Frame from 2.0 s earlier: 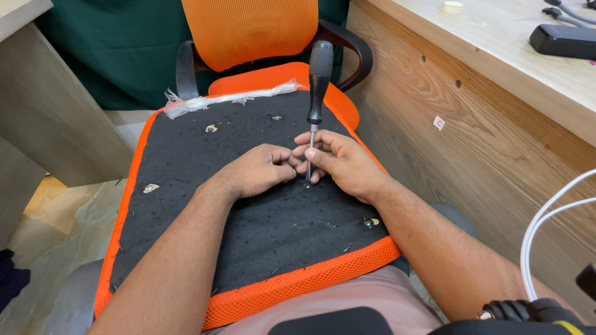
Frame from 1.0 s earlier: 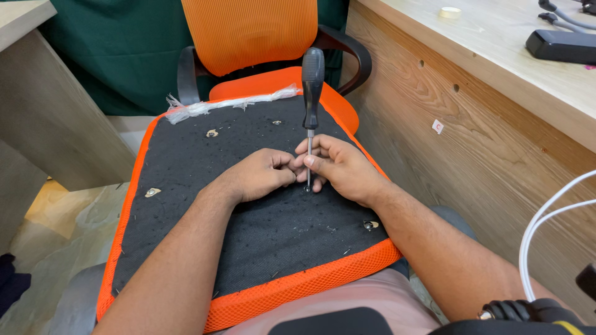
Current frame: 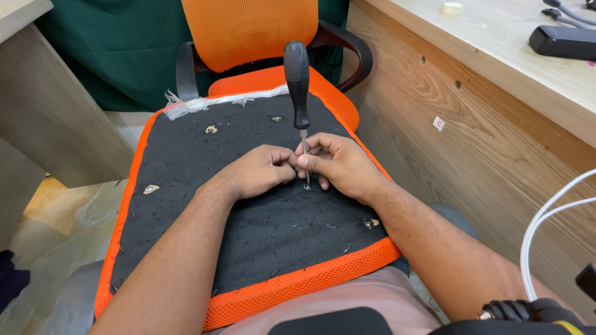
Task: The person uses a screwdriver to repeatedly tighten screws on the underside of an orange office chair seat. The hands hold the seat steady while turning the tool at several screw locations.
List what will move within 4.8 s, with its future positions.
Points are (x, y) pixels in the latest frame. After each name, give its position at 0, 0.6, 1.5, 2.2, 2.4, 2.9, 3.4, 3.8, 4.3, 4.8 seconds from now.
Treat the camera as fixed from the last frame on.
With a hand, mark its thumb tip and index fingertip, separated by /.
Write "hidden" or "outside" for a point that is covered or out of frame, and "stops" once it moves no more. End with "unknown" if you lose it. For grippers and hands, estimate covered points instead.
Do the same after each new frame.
black-handled screwdriver: (300, 111) (311, 110) (306, 110) (307, 109) (309, 110) (315, 110) (315, 111) (307, 114) (305, 113) (311, 111)
left hand: (293, 175)/(299, 177) (294, 174)/(296, 179) (296, 180)/(300, 180) (295, 179)/(295, 180) (295, 179)/(299, 179) (302, 179)/(303, 178) stops

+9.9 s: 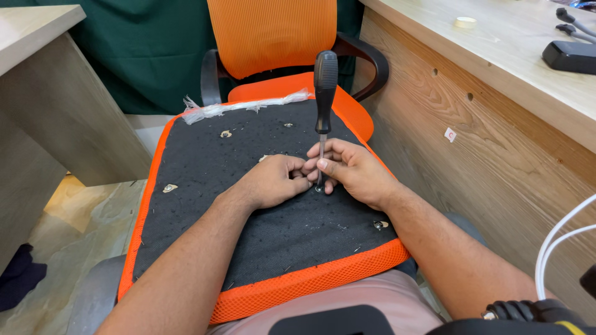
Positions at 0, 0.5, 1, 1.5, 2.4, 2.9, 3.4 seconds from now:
black-handled screwdriver: (323, 116) (327, 114) (318, 116) (324, 117) (408, 115) stops
left hand: (310, 183)/(308, 184) (310, 181)/(309, 182) (310, 180)/(309, 182) (300, 178)/(310, 174) (341, 161)/(341, 152) (368, 135)/(365, 132) (360, 145)/(360, 138)
right hand: (318, 161)/(310, 155) (318, 159)/(312, 156) (318, 163)/(313, 154) (315, 165)/(315, 159) (384, 137)/(382, 138) stops

